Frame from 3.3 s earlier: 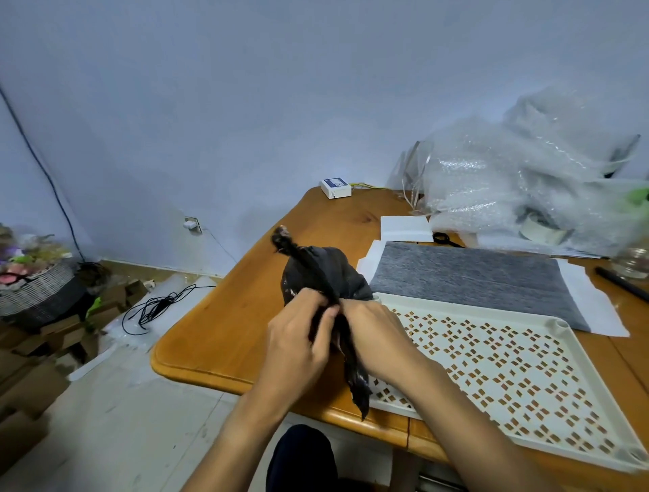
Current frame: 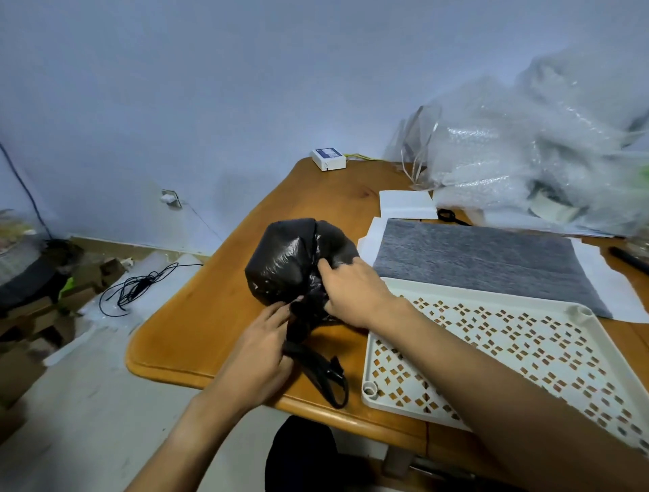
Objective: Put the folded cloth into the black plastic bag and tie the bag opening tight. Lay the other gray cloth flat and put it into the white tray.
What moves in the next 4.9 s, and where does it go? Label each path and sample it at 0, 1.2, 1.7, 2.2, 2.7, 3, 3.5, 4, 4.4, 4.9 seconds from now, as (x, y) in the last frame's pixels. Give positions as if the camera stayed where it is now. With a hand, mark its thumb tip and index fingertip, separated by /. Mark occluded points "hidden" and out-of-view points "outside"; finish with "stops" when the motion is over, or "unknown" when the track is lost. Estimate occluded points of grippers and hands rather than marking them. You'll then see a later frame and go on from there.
black plastic bag: (299, 266) (296, 226) stops
white perforated plastic tray: (497, 357) (497, 357) (497, 357) (497, 357) (477, 359) (469, 364) (454, 364) stops
left hand: (285, 342)/(307, 312) (272, 279)/(291, 295) (295, 291)/(288, 277) (299, 296)/(295, 295) (402, 291)/(409, 277) (394, 278)/(398, 280) (385, 277)/(390, 265) (386, 255)/(383, 252) (380, 260)/(377, 259) (461, 241)/(452, 242)
right hand: (325, 294)/(323, 267) (316, 249)/(318, 234) (322, 267)/(325, 226) (466, 269)/(468, 253) (562, 292)/(559, 312) (561, 303)/(547, 313) (610, 299)/(597, 297) (614, 303)/(601, 298) (589, 311)/(579, 311) (598, 300)/(587, 295)

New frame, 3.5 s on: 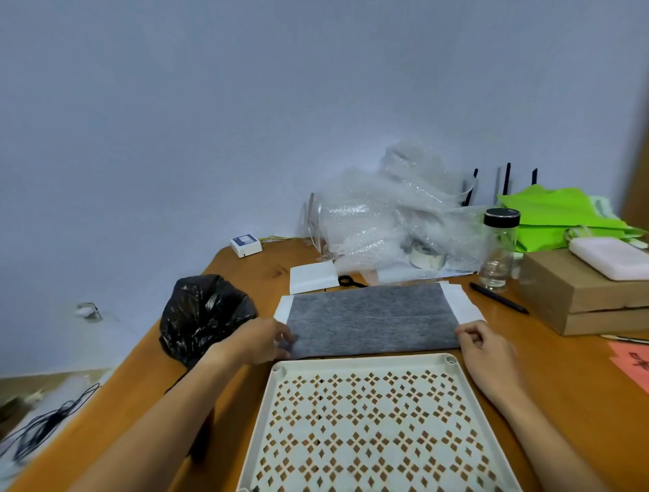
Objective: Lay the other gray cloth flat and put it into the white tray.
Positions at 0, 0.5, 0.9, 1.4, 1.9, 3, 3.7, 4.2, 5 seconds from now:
gray cloth with white edges: (373, 319) (370, 320) (366, 321) (371, 320) (361, 325) (376, 310) (370, 296) (365, 308) (368, 309)
left hand: (290, 354)/(295, 340) (285, 333)/(284, 331) (282, 339)/(283, 337) (348, 305)/(343, 307) (417, 288)/(403, 291) (392, 264)/(389, 258) (375, 253)/(376, 253) (377, 252)/(394, 246) (386, 244)/(403, 248)
right hand: (461, 332)/(453, 332) (464, 334)/(456, 333) (454, 345)/(447, 347) (450, 336)/(441, 333) (429, 349)/(426, 351) (424, 341)/(419, 321) (414, 294)/(409, 274) (426, 302)/(431, 283) (409, 281)/(419, 277)

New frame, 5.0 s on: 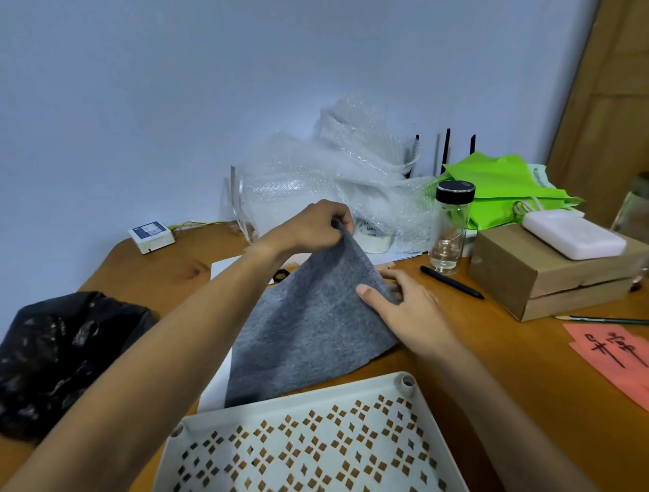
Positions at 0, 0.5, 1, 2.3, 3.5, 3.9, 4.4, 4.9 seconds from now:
gray cloth with white edges: (309, 323) (315, 332) (292, 345) (290, 347) (304, 330) (298, 336) (305, 334) (308, 334)
left hand: (326, 233)/(348, 236) (273, 260)/(278, 243) (194, 359)/(178, 367) (196, 388)/(194, 350) (198, 355)/(202, 348) (169, 343)/(177, 328) (211, 365)/(210, 332) (230, 359)/(236, 349)
right hand: (358, 284)/(369, 273) (388, 296)/(381, 301) (370, 324)/(364, 329) (271, 293)/(275, 298) (271, 261)/(252, 271) (263, 257)/(260, 262) (282, 267)/(249, 267) (264, 263)/(250, 274)

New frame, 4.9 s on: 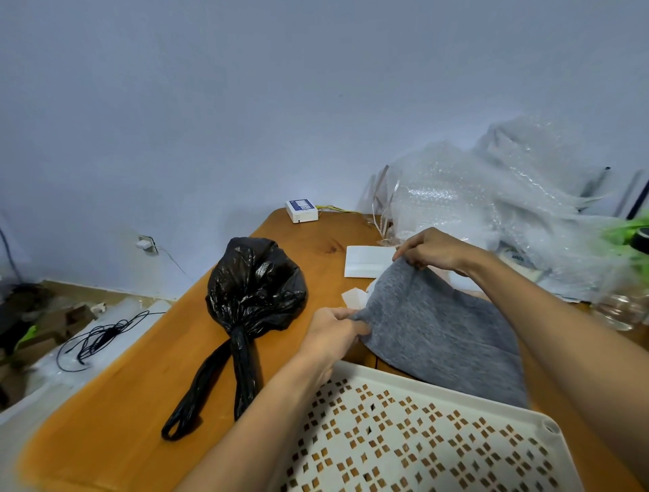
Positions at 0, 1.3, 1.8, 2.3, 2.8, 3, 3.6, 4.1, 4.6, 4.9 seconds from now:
gray cloth with white edges: (441, 334) (419, 332) (427, 329) (427, 324) (431, 330) (432, 329) (437, 330) (425, 336) (424, 336) (433, 313)
left hand: (369, 327)/(374, 321) (361, 282)/(351, 280) (355, 301)/(352, 303) (340, 316)/(341, 311) (335, 312)/(337, 303) (337, 319)/(355, 313) (376, 314)/(363, 313) (361, 290)/(359, 311) (372, 294)/(365, 305) (370, 271)/(364, 284)
right hand: (410, 258)/(395, 264) (383, 277)/(387, 256) (376, 263)/(374, 262) (394, 251)/(389, 254) (400, 250)/(385, 250) (415, 256)/(392, 261) (396, 253)/(390, 261) (402, 263)/(404, 260) (487, 332)/(494, 351) (514, 306)/(499, 315)

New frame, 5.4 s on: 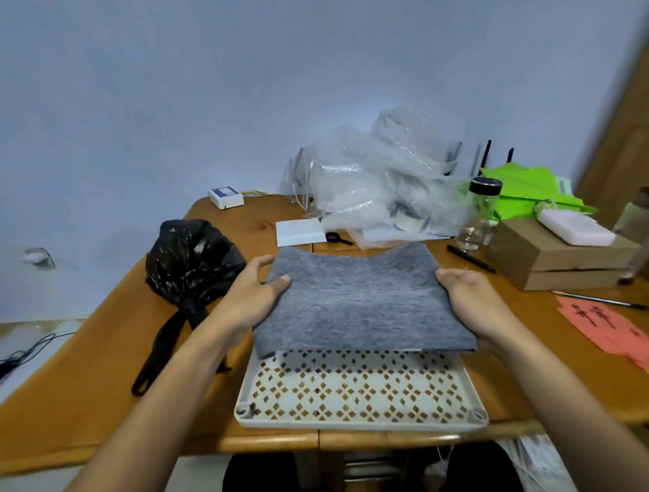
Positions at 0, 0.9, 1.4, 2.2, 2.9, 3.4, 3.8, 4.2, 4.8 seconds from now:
gray cloth with white edges: (363, 302) (356, 360) (357, 366) (350, 322) (345, 293) (343, 293) (347, 292) (348, 286) (349, 295)
white perforated plastic tray: (360, 368) (360, 368) (360, 368) (349, 324) (345, 295) stops
left hand: (291, 272)/(280, 256) (289, 318)/(274, 300) (319, 357)/(308, 323) (322, 353)/(303, 290) (313, 285)/(299, 268) (320, 282)/(309, 267) (329, 299)/(311, 268) (350, 311)/(344, 295) (291, 334)/(287, 316)
right hand: (436, 268)/(423, 292) (434, 333)/(447, 334) (409, 344)/(408, 317) (390, 306)/(399, 283) (394, 277)/(392, 265) (375, 287)/(382, 270) (381, 282)/(381, 266) (347, 319)/(341, 303) (409, 329)/(422, 336)

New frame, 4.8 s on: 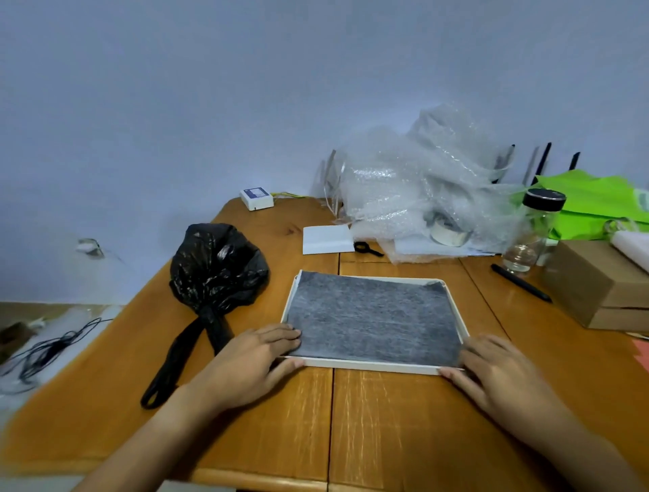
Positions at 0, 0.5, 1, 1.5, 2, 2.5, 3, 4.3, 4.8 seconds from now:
gray cloth with white edges: (373, 320) (372, 321) (361, 322) (361, 324) (364, 325) stops
left hand: (306, 360)/(304, 336) (300, 342)/(298, 346) (325, 301)/(341, 278) (324, 298)/(324, 289) (322, 298)/(308, 301) (319, 298)/(307, 290) (345, 318)/(348, 300) (340, 365)/(314, 370) (319, 370)/(299, 368)
right hand: (441, 368)/(456, 376) (438, 370)/(440, 368) (379, 306)/(379, 285) (391, 300)/(399, 291) (414, 301)/(422, 296) (441, 318)/(426, 299) (391, 315)/(382, 292) (367, 347)/(368, 366) (414, 346)/(443, 362)

